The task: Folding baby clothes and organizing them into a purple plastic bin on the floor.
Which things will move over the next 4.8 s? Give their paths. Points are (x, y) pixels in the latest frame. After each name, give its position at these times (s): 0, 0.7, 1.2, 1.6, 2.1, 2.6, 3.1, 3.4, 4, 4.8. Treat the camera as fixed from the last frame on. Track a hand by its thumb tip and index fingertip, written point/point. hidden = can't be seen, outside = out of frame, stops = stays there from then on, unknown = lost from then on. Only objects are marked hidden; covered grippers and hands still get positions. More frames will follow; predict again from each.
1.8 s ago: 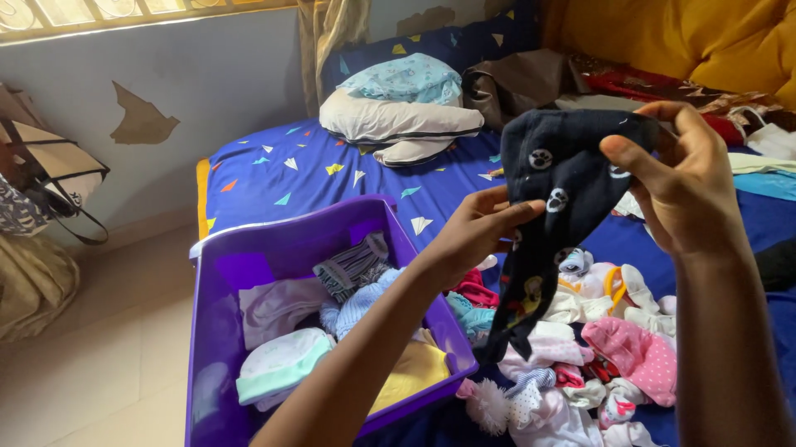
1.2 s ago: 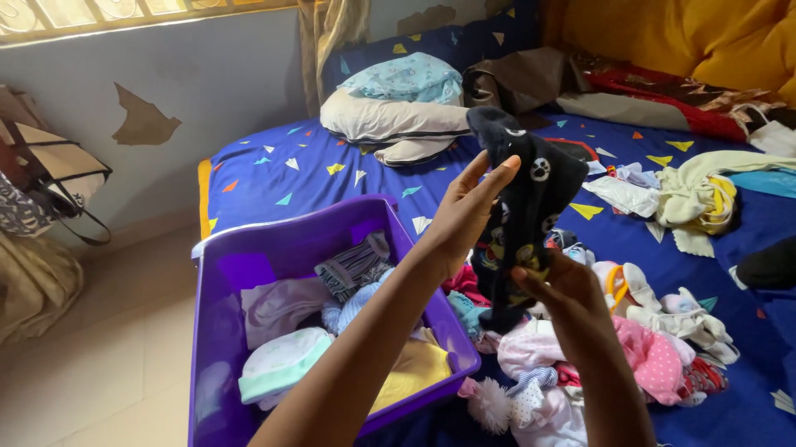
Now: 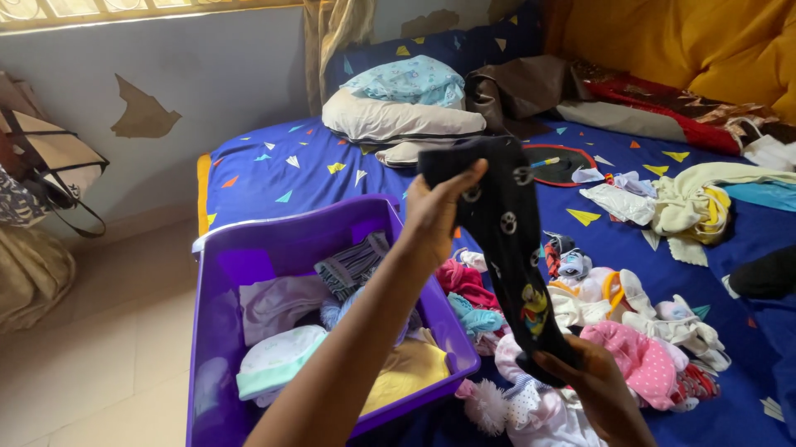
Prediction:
black baby tights with paw prints: (512, 248) (538, 306) (563, 321) (576, 324) (555, 317) (545, 311) (551, 311) (543, 299) (527, 311) (343, 242)
left hand: (485, 167)/(475, 158) (428, 264)/(460, 251) (495, 286)/(486, 246) (509, 300)/(528, 264) (501, 308)/(495, 251) (437, 318)/(420, 255) (518, 303)/(476, 235) (550, 350)/(524, 251) (519, 318)/(506, 258) (313, 235)/(306, 236)
right hand: (541, 358)/(535, 347) (667, 348)/(664, 333) (649, 336)/(674, 317) (605, 318)/(637, 284) (593, 314)/(634, 284) (672, 322)/(708, 310) (603, 287)/(651, 264) (557, 300)/(596, 273) (579, 321)/(568, 302) (382, 236)/(383, 226)

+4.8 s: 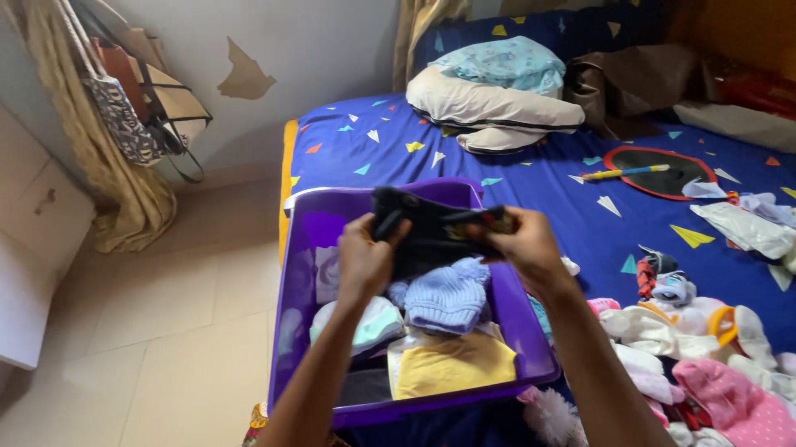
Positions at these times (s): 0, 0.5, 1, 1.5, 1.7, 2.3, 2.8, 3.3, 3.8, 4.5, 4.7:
black baby tights with paw prints: (435, 233) (362, 244) (357, 246) (352, 260) (353, 262) (352, 254) (356, 259) stops
pink polka-dot baby hat: (734, 397) (734, 397) (734, 397) (734, 397) (734, 397) (734, 397) (734, 397) (734, 397) (722, 362) (729, 365) (690, 343)
left hand: (407, 223)/(397, 222) (328, 232)/(324, 230) (359, 258)/(361, 251) (359, 290)/(355, 292) (364, 299)/(355, 290) (354, 280)/(351, 272) (437, 301)/(436, 282) (560, 351)/(550, 319) (558, 346)/(551, 322) (561, 344)/(552, 321) (573, 338)/(571, 310)
right hand: (474, 232)/(475, 222) (380, 248)/(393, 242) (391, 254)/(391, 250) (374, 267)/(374, 269) (375, 278)/(377, 281) (377, 278)/(378, 270) (507, 283)/(497, 268) (697, 397)/(700, 387) (730, 387)/(764, 378) (753, 376)/(755, 370) (734, 360)/(717, 350)

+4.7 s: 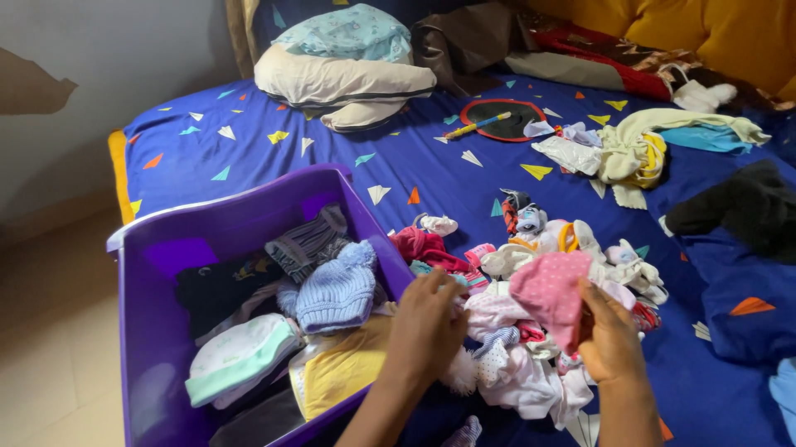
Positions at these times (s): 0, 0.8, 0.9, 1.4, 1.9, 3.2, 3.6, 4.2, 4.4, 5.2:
pink polka-dot baby hat: (551, 296) (518, 316) (518, 317) (517, 306) (541, 316) (530, 328) (521, 345) (495, 337) (460, 325) (242, 301)
left hand: (465, 310)/(459, 284) (477, 284)/(475, 270) (489, 291)/(489, 276) (548, 355)/(548, 340) (478, 280)/(476, 291) (473, 304)/(485, 270) (443, 291)/(457, 275) (447, 334)/(434, 287) (410, 336)/(397, 282) (203, 318)/(210, 310)
right hand: (591, 285)/(579, 280) (557, 289)/(558, 281) (551, 294)/(544, 286) (527, 333)/(528, 313) (621, 293)/(553, 273) unknown

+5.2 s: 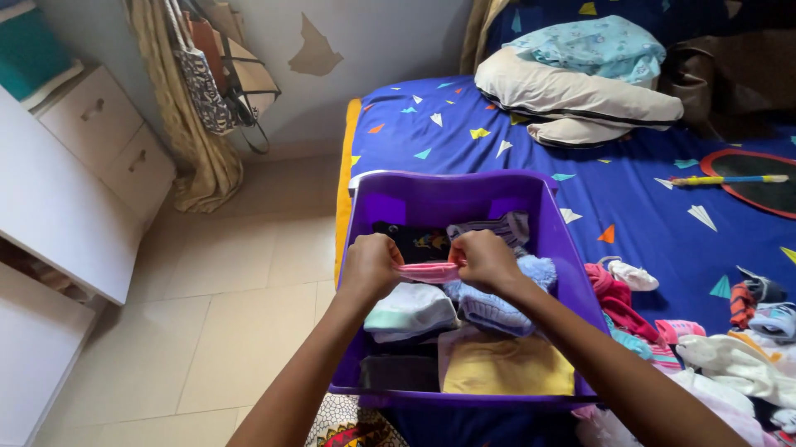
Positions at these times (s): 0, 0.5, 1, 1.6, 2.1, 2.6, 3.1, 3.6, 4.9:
pink polka-dot baby hat: (428, 271) (421, 290) (407, 288) (412, 282) (409, 286) (412, 285) (418, 288) (417, 299) (417, 299)
left hand: (393, 271)/(400, 267) (404, 326)/(403, 279) (410, 302)/(410, 276) (409, 296)/(411, 270) (404, 297)/(410, 277) (406, 304)/(417, 276) (410, 311)/(422, 274) (555, 334)/(549, 280) (596, 308)/(597, 270)
right hand: (462, 271)/(454, 264) (434, 318)/(438, 300) (431, 313)/(422, 294) (430, 298)/(430, 281) (430, 302)/(427, 283) (429, 309)/(424, 282) (456, 352)/(446, 316) outside outside

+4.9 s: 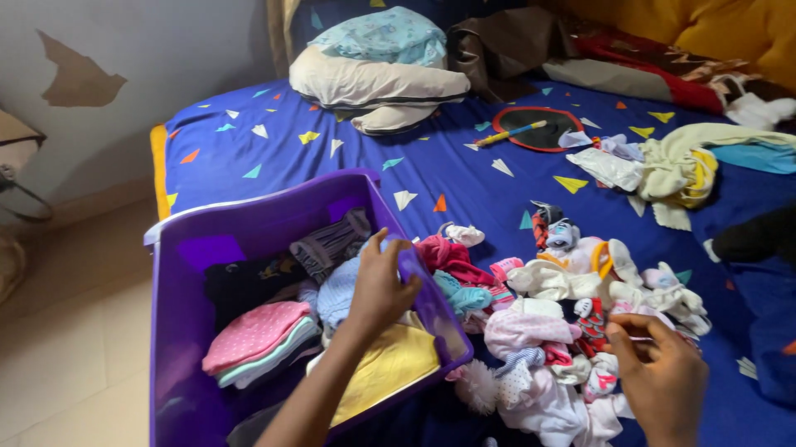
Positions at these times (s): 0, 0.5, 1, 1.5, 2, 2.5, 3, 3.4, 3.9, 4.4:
red-pink baby tights with striped legs: (450, 261) (450, 261) (431, 246) (537, 321) (519, 306) (508, 293) (568, 229) (518, 328) (554, 194) (519, 296)
left hand: (416, 282)/(409, 248) (473, 332)/(476, 324) (465, 337)/(473, 331) (512, 314)/(485, 286) (471, 296)/(477, 276) (434, 240)/(450, 258) (560, 281)/(513, 236) (537, 312)/(537, 318) (508, 140)/(494, 102) (481, 250)/(472, 254)
right hand: (611, 327)/(615, 319) (482, 283)/(483, 278) (453, 236)/(450, 234) (562, 266)/(552, 237) (573, 305)/(571, 282) (583, 302)/(580, 284) (701, 166)/(723, 132) (548, 338)/(563, 302) (766, 175)/(751, 142) (655, 287)/(622, 264)

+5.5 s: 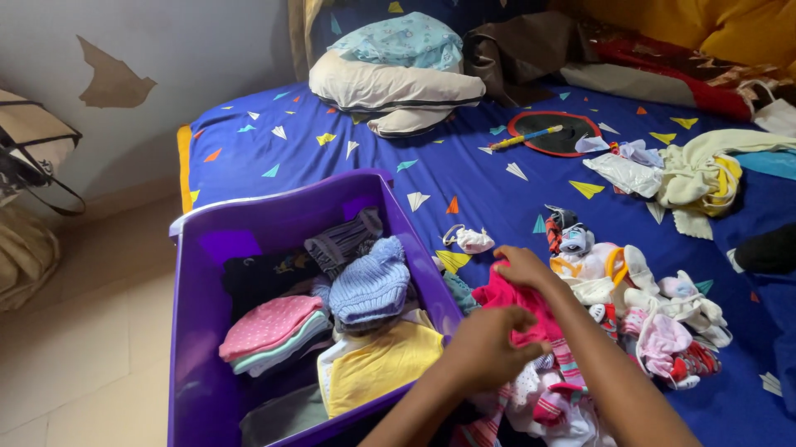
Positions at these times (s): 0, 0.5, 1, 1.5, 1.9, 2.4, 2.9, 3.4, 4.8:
red-pink baby tights with striped legs: (522, 310) (522, 307) (541, 312) (550, 317) (553, 324) (553, 331) (565, 333) (567, 338) (564, 342)
left hand: (547, 354)/(530, 327) (520, 266)/(514, 262) (500, 266)/(479, 269) (485, 295)/(483, 289) (473, 280)/(491, 249) (493, 301)/(509, 280) (509, 318)/(498, 302) (508, 320)/(498, 299) (478, 296)/(463, 284)
right hand: (496, 265)/(495, 251) (537, 268)/(522, 242) (612, 273)/(595, 254) (637, 310)/(634, 298) (634, 331)/(652, 323) (638, 315)/(641, 295) (631, 316)/(639, 298) (630, 317)/(642, 304) (660, 341)/(662, 342)

